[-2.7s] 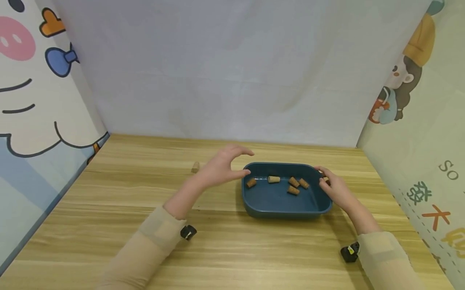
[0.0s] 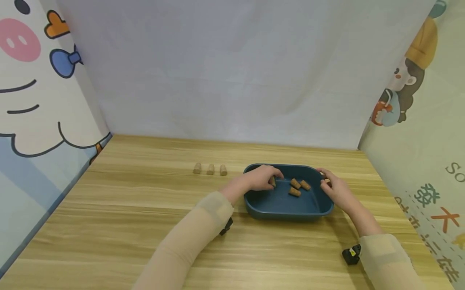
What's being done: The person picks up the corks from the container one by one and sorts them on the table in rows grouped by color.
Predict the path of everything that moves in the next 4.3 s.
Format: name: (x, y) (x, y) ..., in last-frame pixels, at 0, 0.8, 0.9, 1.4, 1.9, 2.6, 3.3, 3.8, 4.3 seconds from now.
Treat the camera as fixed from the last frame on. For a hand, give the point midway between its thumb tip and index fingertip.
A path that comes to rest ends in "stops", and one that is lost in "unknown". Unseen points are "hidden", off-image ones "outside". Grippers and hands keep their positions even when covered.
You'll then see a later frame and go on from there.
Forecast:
light beige cork: (273, 182) (273, 191) (274, 191) (274, 187) (274, 183) (261, 172) (233, 167) (211, 157) (191, 152)
left hand: (273, 180) (273, 189) (273, 188) (271, 186) (272, 182) (261, 174) (234, 167) (212, 157) (194, 150)

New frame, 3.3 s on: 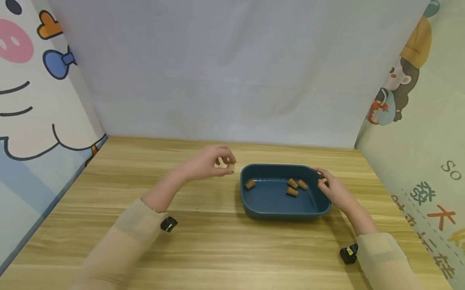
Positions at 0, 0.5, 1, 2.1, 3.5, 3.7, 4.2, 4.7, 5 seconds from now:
light beige cork: (230, 168) (208, 158) (188, 152) (183, 166) stops
left hand: (231, 168) (209, 157) (191, 151) (186, 162) (187, 160) (190, 159) (203, 156) (223, 160) (232, 166)

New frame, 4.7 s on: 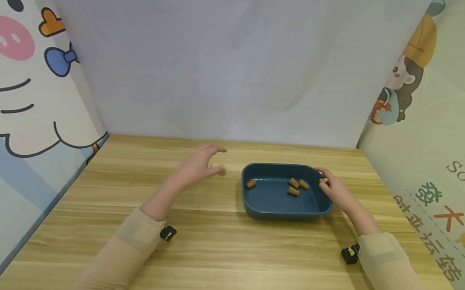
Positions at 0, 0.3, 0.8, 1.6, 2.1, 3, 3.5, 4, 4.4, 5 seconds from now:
brown cork: (251, 184) (251, 184) (251, 184) (251, 184) (252, 184) (251, 184) (255, 185) (256, 185) (257, 175) (252, 163)
left hand: (224, 159) (233, 165) (246, 169) (251, 178) (250, 180) (249, 179) (251, 182) (253, 182) (251, 174) (247, 163)

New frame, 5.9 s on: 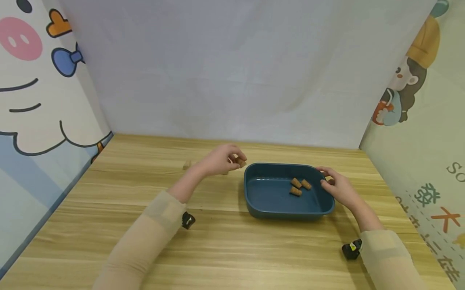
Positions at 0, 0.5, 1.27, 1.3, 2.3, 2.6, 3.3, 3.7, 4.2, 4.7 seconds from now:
brown cork: (240, 162) (230, 163) (224, 176) (224, 176) (224, 184) stops
left hand: (240, 162) (232, 166) (225, 174) (225, 174) (223, 181) (223, 181) (223, 181) (225, 175) (238, 168) (257, 170)

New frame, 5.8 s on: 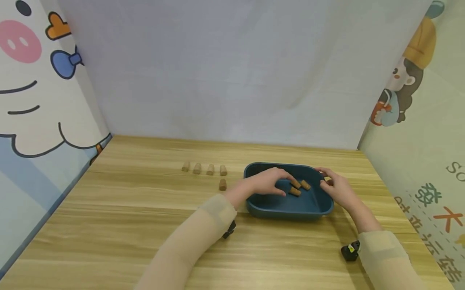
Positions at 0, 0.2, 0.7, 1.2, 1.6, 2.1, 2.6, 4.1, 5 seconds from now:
brown cork: (295, 192) (295, 192) (295, 192) (289, 195) (288, 195) (288, 190) (279, 180) (218, 167) (209, 180)
left hand: (285, 186) (285, 189) (285, 193) (280, 194) (283, 193) (283, 188) (275, 180) (218, 166) (208, 177)

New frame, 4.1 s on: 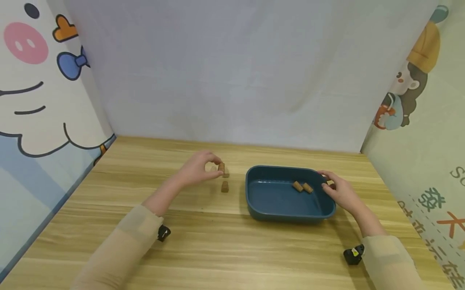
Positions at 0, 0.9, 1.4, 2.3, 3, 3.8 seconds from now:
brown cork: (221, 168) (211, 181) (212, 185) stops
left hand: (221, 168) (211, 179) (211, 182) (211, 182) (211, 182) (214, 175)

